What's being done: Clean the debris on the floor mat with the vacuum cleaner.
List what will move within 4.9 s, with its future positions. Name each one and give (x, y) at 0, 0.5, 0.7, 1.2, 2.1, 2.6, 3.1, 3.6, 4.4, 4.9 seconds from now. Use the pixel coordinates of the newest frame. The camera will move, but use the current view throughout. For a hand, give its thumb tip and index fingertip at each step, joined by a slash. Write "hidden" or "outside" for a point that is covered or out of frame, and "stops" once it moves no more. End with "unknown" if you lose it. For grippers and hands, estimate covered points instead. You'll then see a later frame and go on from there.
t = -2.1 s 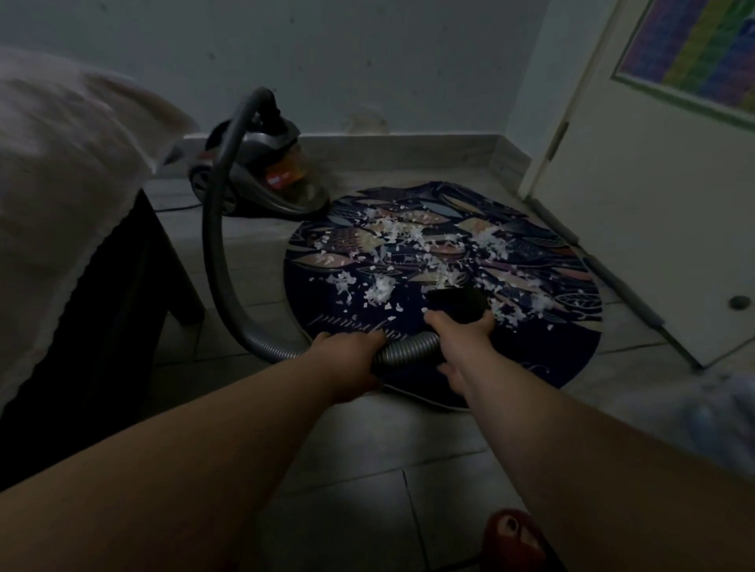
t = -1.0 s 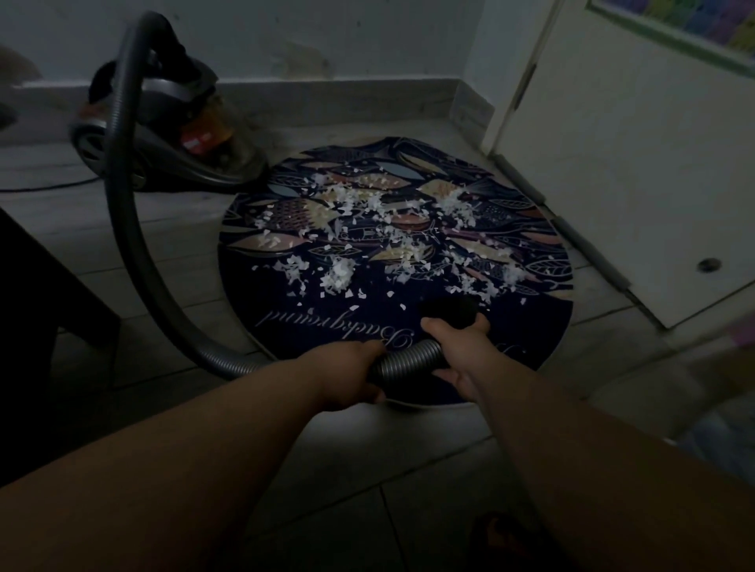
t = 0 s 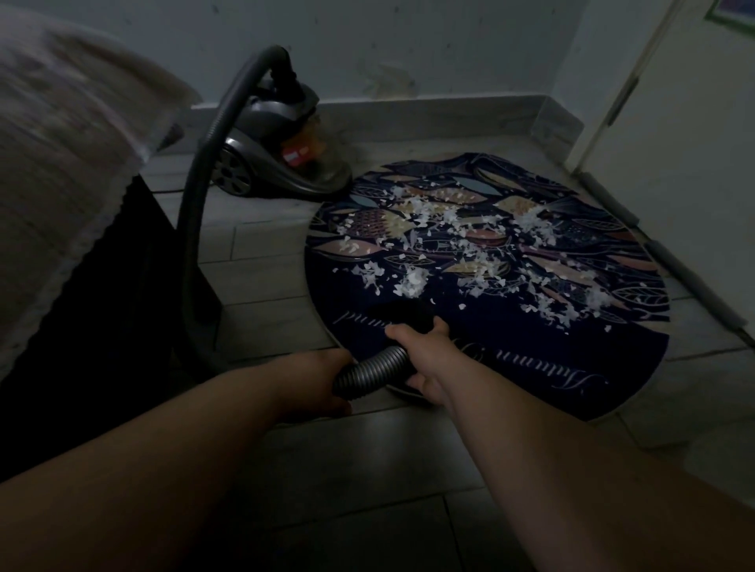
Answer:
gray ribbed vacuum hose with black nozzle: (375, 370) (443, 362) (469, 361) (417, 355) (398, 348) (427, 345) (395, 339) (401, 334) (375, 331) (382, 327)
left hand: (351, 404)/(357, 366) (419, 390)/(419, 356) (444, 389)/(444, 359) (397, 385)/(395, 352) (379, 377)/(377, 347) (406, 374)/(406, 343) (380, 367)/(378, 337) (385, 361)/(382, 331) (365, 358)/(361, 330) (366, 353)/(364, 325)
right hand: (384, 332)/(431, 319) (459, 326)/(512, 326) (484, 326)/(537, 328) (429, 317)/(478, 312) (407, 310)/(456, 302) (441, 310)/(488, 307) (405, 301)/(448, 292) (415, 298)/(461, 295) (384, 291)/(427, 280) (396, 291)/(441, 285)

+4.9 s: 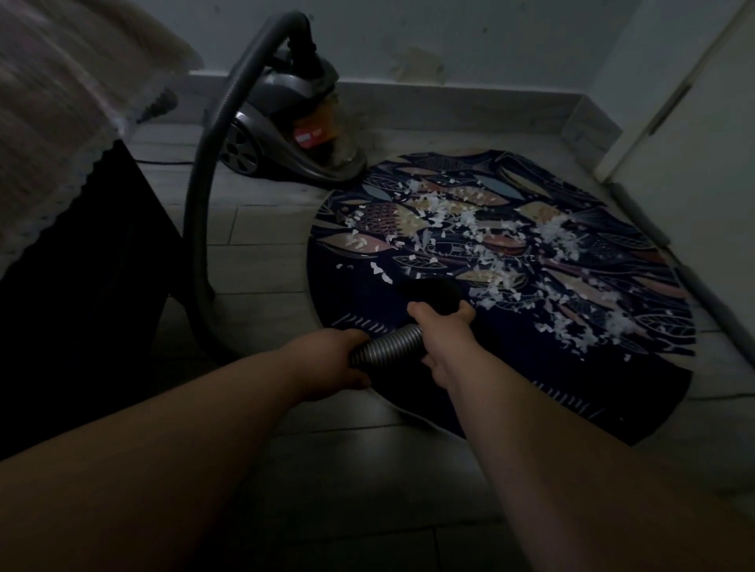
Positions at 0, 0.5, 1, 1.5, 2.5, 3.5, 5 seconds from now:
gray ribbed vacuum hose with black nozzle: (389, 347) (437, 341) (385, 337) (360, 321) (418, 346) (590, 426) (636, 422)
left hand: (370, 378)/(370, 343) (420, 369)/(422, 335) (371, 365)/(371, 332) (347, 353)/(346, 318) (396, 377)/(402, 342) (569, 452)/(574, 409) (611, 443)/(610, 410)
right hand: (409, 306)/(459, 302) (458, 302)/(507, 301) (400, 293)/(447, 284) (380, 279)/(430, 272) (439, 308)/(492, 307) (633, 399)/(701, 426) (677, 396)/(744, 424)

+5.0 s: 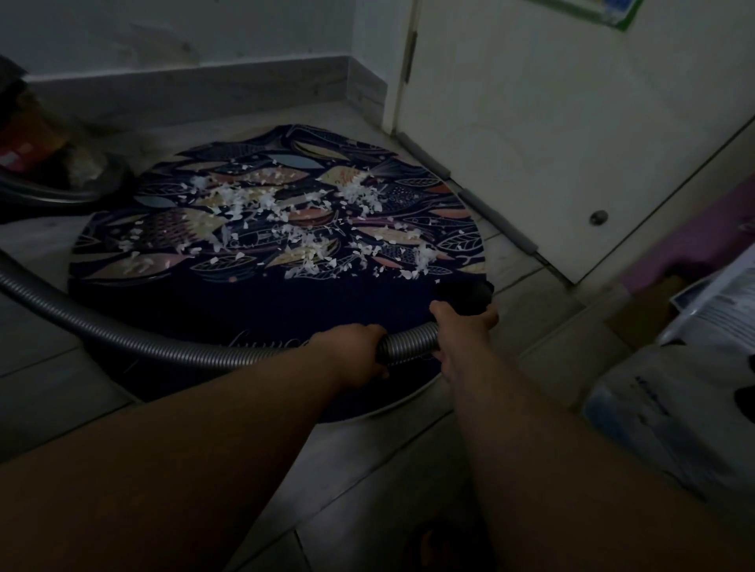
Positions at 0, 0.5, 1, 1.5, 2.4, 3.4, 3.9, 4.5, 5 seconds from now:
gray ribbed vacuum hose with black nozzle: (410, 342) (392, 339) (358, 343) (308, 343) (246, 331) (139, 301) (188, 304) (210, 303) (193, 306)
left hand: (386, 373)/(387, 341) (369, 370)/(370, 340) (334, 378)/(334, 344) (283, 383)/(284, 347) (217, 380)/(215, 337) (73, 381)/(72, 322) (147, 347)/(142, 313) (176, 337)/(178, 304) (155, 334)/(174, 294)
right hand: (433, 305)/(488, 306) (410, 299)/(462, 293) (372, 298)/(424, 288) (322, 296)/(375, 283) (256, 277)/(322, 263) (143, 199)/(238, 228) (211, 241)/(259, 254) (240, 253)/(293, 251) (227, 253)/(282, 247)

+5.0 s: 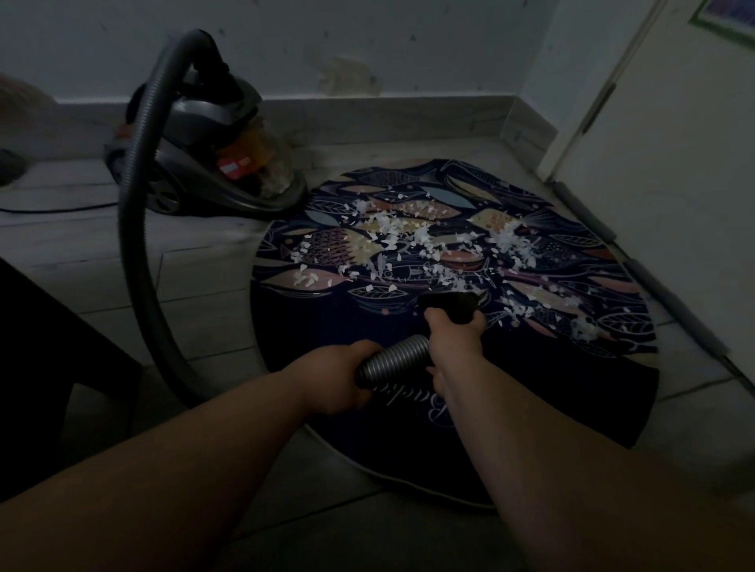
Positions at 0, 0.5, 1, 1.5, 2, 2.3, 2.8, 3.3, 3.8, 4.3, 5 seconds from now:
gray ribbed vacuum hose with black nozzle: (395, 360) (373, 355) (345, 351) (323, 353) (310, 350) (294, 351) (390, 359) (470, 388) (534, 394) (551, 394) (512, 381)
left hand: (372, 389)/(385, 347) (356, 388)/(364, 336) (330, 384)/(334, 334) (309, 390)/(311, 342) (298, 389)/(298, 343) (283, 385)/(284, 341) (375, 397)/(382, 347) (453, 427)/(463, 375) (522, 430)/(530, 379) (541, 429)/(538, 380) (504, 419)/(494, 384)
right hand: (433, 312)/(478, 312) (401, 301)/(445, 296) (369, 294)/(410, 290) (340, 293)/(380, 284) (323, 290)/(365, 283) (314, 294)/(351, 285) (416, 305)/(456, 301) (498, 341)/(540, 337) (566, 352)/(611, 354) (584, 349)/(625, 360) (530, 326)/(565, 327)

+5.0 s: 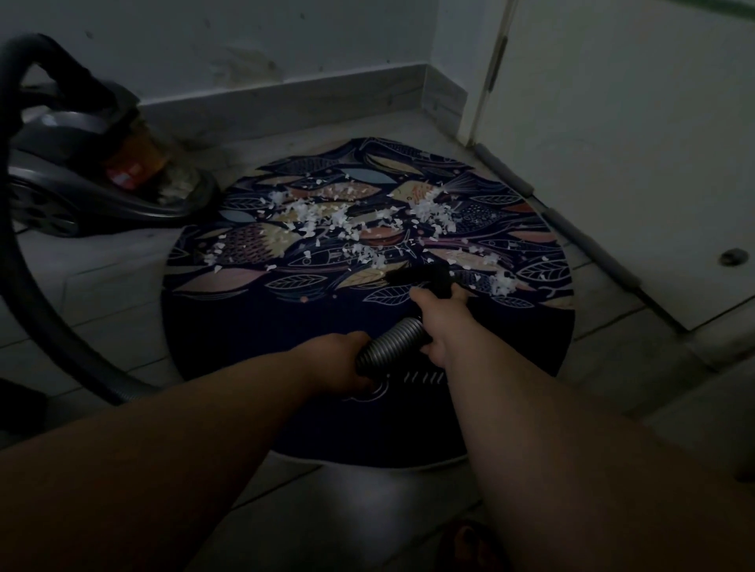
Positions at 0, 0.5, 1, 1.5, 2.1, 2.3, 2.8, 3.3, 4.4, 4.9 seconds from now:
gray ribbed vacuum hose with black nozzle: (393, 344) (383, 341) (351, 335) (383, 339) (484, 352) (505, 350) (542, 350) (551, 338) (493, 337) (475, 333)
left hand: (374, 383)/(372, 350) (365, 379)/(362, 342) (333, 373)/(329, 337) (366, 375)/(365, 339) (463, 384)/(463, 347) (486, 382)/(483, 344) (519, 376)/(516, 344) (524, 364)/(525, 332) (473, 373)/(473, 335) (457, 370)/(457, 330)
right hand: (407, 287)/(450, 284) (406, 288)/(449, 285) (365, 279)/(408, 275) (405, 284)/(449, 281) (508, 305)/(562, 306) (535, 304)/(581, 307) (573, 305)/(621, 317) (589, 291)/(623, 311) (511, 289)/(550, 288) (490, 285)/(526, 283)

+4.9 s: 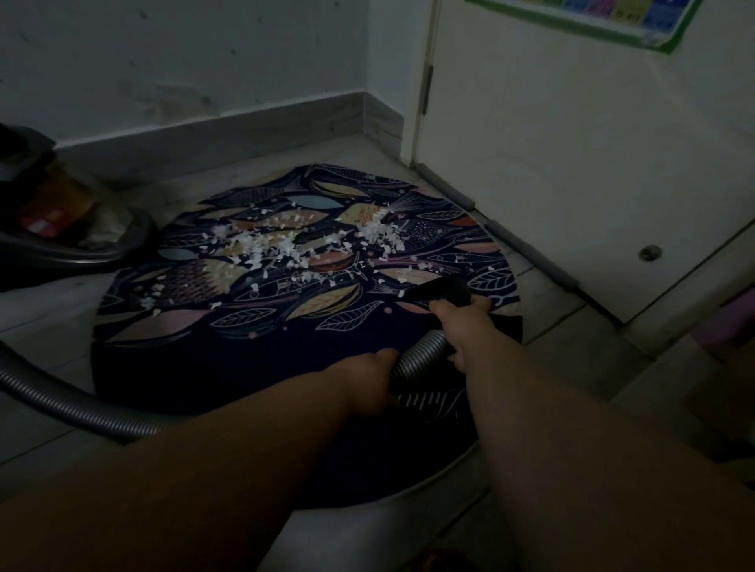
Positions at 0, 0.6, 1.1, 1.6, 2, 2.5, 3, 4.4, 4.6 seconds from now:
gray ribbed vacuum hose with black nozzle: (421, 355) (424, 349) (418, 350) (406, 348) (387, 342) (348, 338) (318, 345) (226, 327) (245, 324)
left hand: (402, 397)/(401, 355) (403, 390)/(403, 348) (398, 390)/(398, 348) (386, 388)/(387, 347) (370, 382)/(368, 343) (332, 380)/(328, 341) (300, 392)/(294, 348) (199, 383)/(194, 343) (232, 363)/(224, 317)
right hand: (432, 304)/(468, 299) (435, 297)/(471, 290) (428, 297)/(461, 291) (421, 296)/(455, 291) (397, 287)/(431, 283) (353, 284)/(386, 275) (319, 288)/(356, 278) (218, 263)/(266, 268) (241, 269)/(287, 255)

